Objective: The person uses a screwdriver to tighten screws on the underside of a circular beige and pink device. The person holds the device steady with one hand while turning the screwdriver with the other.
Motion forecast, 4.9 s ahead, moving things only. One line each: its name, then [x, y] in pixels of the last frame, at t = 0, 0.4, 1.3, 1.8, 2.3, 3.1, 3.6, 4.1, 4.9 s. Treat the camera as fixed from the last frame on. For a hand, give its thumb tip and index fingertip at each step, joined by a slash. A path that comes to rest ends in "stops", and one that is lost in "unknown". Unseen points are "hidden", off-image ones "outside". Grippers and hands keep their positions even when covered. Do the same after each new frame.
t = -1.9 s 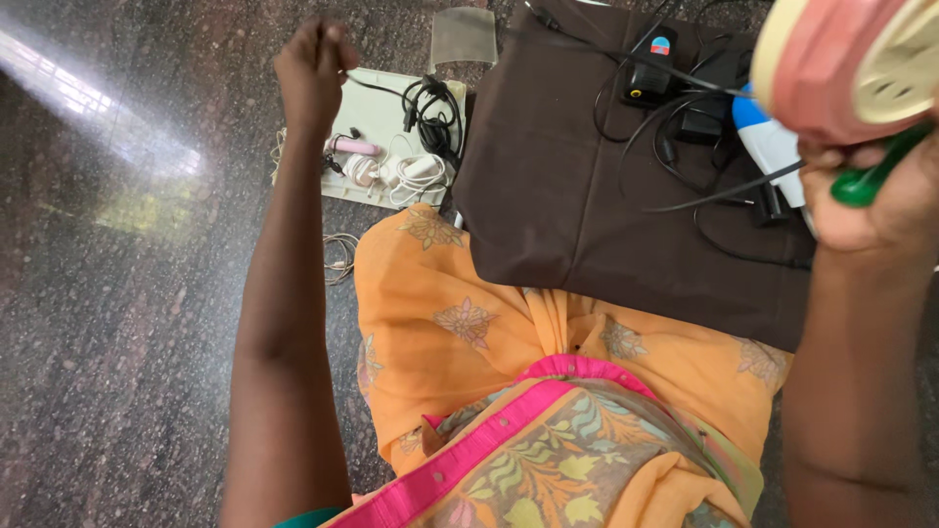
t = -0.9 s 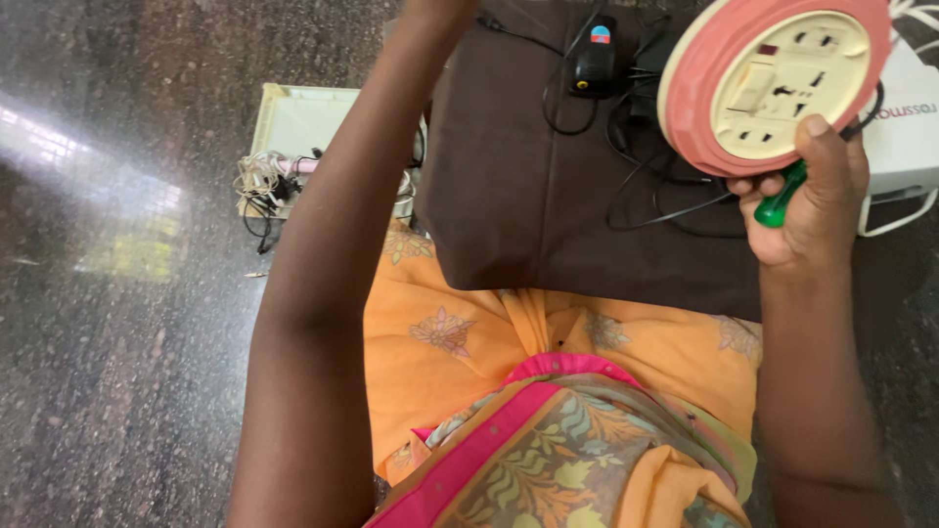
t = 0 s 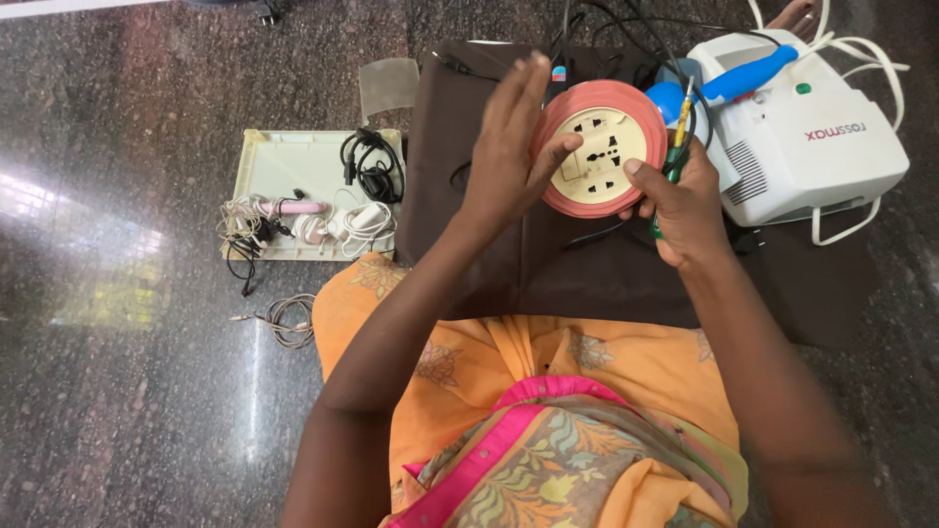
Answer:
round pink and beige extension reel: [599, 148] [578, 157] [576, 161] [552, 152] [620, 163] [570, 175] [576, 171] stops
green and yellow screwdriver: [678, 147] [653, 147] [758, 117] [900, 101] [722, 155] [683, 217] [619, 163] [600, 158] [603, 159]
left hand: [576, 136]/[537, 63] [560, 136]/[561, 122] [553, 125]/[555, 96] [516, 111]/[524, 89] [533, 129]/[579, 126] [554, 170]/[552, 125] [558, 183]/[554, 119] stops
right hand: [629, 164]/[646, 136] [617, 164]/[626, 140] [695, 142]/[749, 120] [839, 161]/[872, 113] [654, 178]/[678, 149] [673, 241]/[683, 197] [626, 186]/[631, 162] [628, 190]/[610, 154] [614, 190]/[612, 153]

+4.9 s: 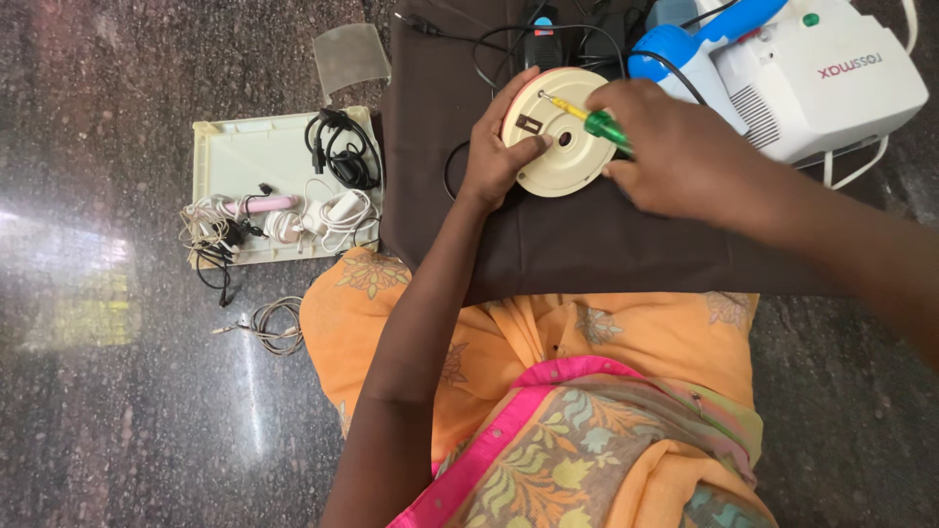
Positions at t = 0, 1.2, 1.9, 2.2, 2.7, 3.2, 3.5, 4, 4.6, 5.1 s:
round pink and beige extension reel: [560, 132] [562, 133] [556, 134] [554, 132] [554, 133] [552, 136] [552, 132] [473, 125] stops
green and yellow screwdriver: [593, 122] [600, 101] [589, 65] [576, 95] [596, 111] [569, 99] [585, 120] [616, 103] [587, 133] [564, 102]
left hand: [546, 144]/[535, 73] [544, 145]/[533, 75] [539, 142]/[526, 76] [535, 142]/[524, 77] [537, 144]/[522, 78] [538, 146]/[523, 80] [536, 142]/[520, 74] [456, 130]/[432, 68] [465, 142]/[435, 80] [465, 141]/[435, 78]
right hand: [608, 156]/[602, 113] [619, 99]/[628, 96] [605, 53]/[620, 33] [595, 96]/[617, 83] [601, 126]/[602, 114] [608, 126]/[597, 100] [598, 133]/[587, 115] [619, 152]/[614, 100] [606, 152]/[603, 126] [608, 125]/[589, 96]

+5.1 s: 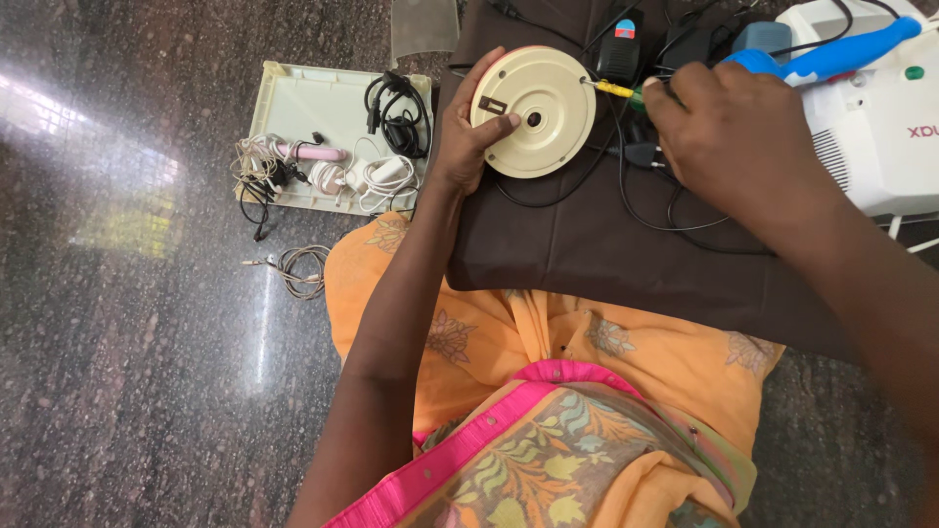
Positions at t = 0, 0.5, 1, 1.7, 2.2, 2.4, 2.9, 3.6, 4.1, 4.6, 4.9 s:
green and yellow screwdriver: [628, 92] [639, 103] [630, 104] [616, 90] [637, 121] [630, 93] [633, 101] [640, 114] [634, 139] [626, 98] [631, 131]
right hand: [671, 123]/[656, 90] [644, 126]/[649, 94] [650, 119]/[654, 114] [666, 112]/[670, 106] [647, 147]/[647, 118] [671, 131]/[663, 112] [655, 142]/[660, 92] [653, 146]/[650, 112] [634, 155]/[628, 146] [649, 133]/[655, 100] [627, 152]/[634, 131]

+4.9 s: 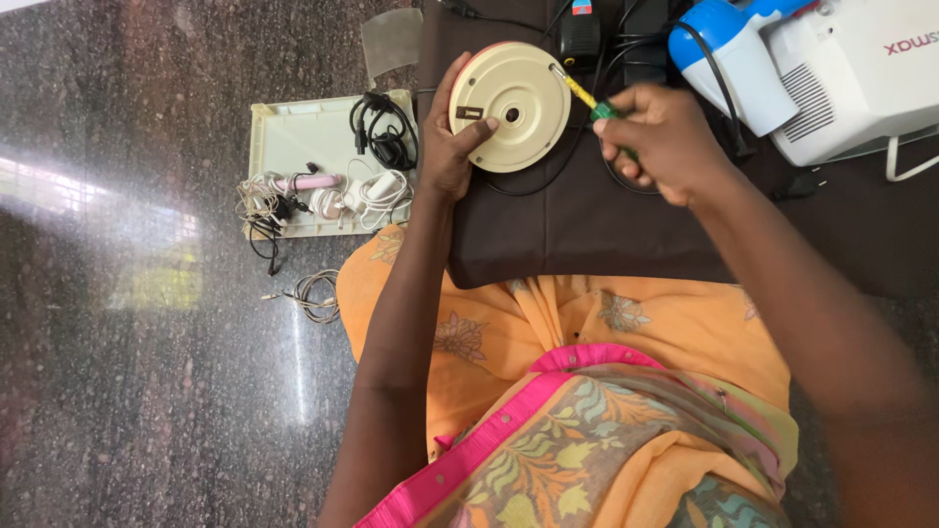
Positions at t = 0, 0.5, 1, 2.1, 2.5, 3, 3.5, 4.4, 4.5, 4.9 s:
round pink and beige extension reel: [509, 107] [511, 107] [509, 101] [513, 100] [516, 99] [517, 100] [516, 102] [507, 96] [503, 99] [504, 84]
green and yellow screwdriver: [599, 110] [605, 86] [608, 85] [595, 127] [600, 120] [606, 118] [608, 118] [712, 177] [674, 203] [775, 111]
left hand: [495, 123]/[466, 58] [496, 123]/[467, 57] [495, 118]/[467, 50] [497, 112]/[474, 46] [499, 113]/[477, 49] [501, 113]/[478, 49] [499, 113]/[476, 49] [489, 107]/[465, 49] [487, 105]/[462, 50] [487, 92]/[458, 40]
right hand: [598, 132]/[603, 109] [624, 111]/[634, 89] [615, 103]/[624, 77] [584, 145]/[594, 117] [588, 144]/[597, 118] [592, 146]/[601, 120] [612, 143]/[621, 109] [715, 194]/[718, 153] [701, 206]/[703, 164] [727, 154]/[753, 110]

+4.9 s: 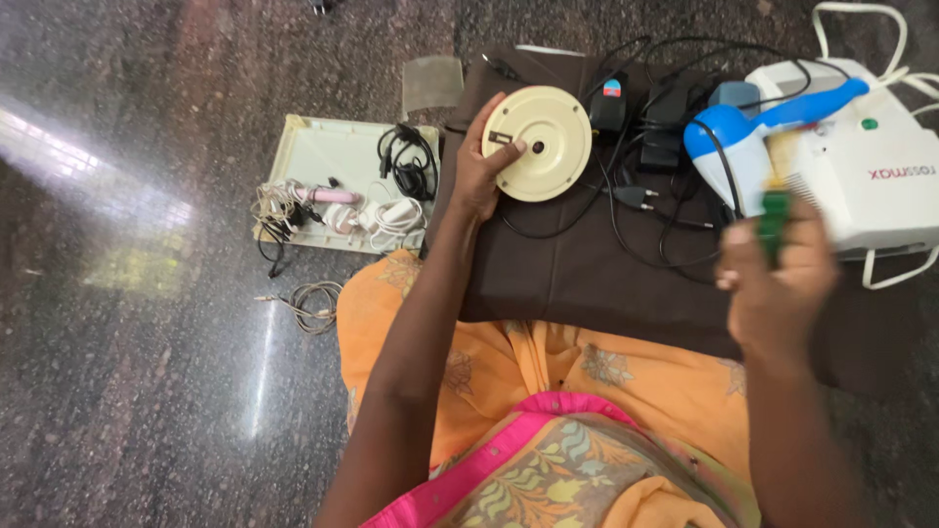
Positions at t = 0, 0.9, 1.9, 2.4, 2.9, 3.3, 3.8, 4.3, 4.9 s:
green and yellow screwdriver: [775, 202] [602, 207] [610, 213] [603, 206] [608, 205] [603, 199] [602, 207] [609, 230] [616, 212]
right hand: [733, 231]/[756, 199] [618, 232]/[622, 212] [621, 222]/[620, 220] [620, 231]/[615, 203] [617, 215]/[627, 213] [624, 230]/[616, 208] [606, 223]/[611, 205] [621, 244]/[618, 229] [637, 233]/[633, 208]

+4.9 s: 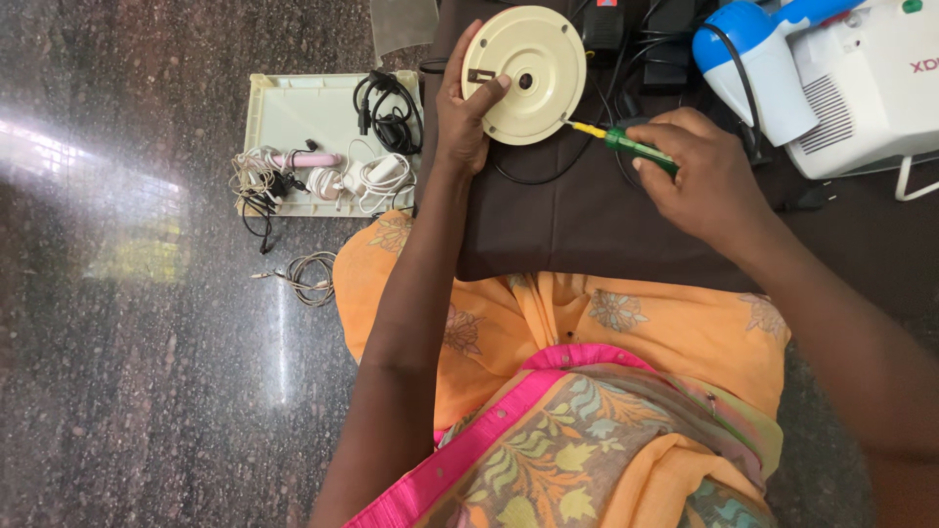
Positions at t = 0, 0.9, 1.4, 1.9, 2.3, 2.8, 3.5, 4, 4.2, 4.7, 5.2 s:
round pink and beige extension reel: [524, 75] [524, 77] [519, 71] [526, 63] [545, 74] [523, 75] [522, 83] [526, 86] stops
green and yellow screwdriver: [615, 139] [598, 132] [595, 125] [628, 111] [624, 48] [663, 112] [614, 160] [602, 151] [614, 153] [615, 158] [609, 160]
left hand: [507, 82]/[478, 25] [508, 82]/[478, 25] [501, 77]/[476, 27] [485, 67]/[474, 21] [508, 90]/[518, 49] [497, 89]/[507, 56] [496, 90]/[504, 59] [505, 96]/[509, 59] stops
right hand: [640, 162]/[634, 132] [627, 160]/[624, 139] [632, 160]/[618, 123] [633, 137]/[631, 125] [617, 75]/[613, 64] [664, 135]/[671, 110] [625, 177]/[631, 152] [614, 175]/[620, 155] [622, 168]/[629, 153] [627, 169]/[633, 155] [615, 187]/[618, 156]

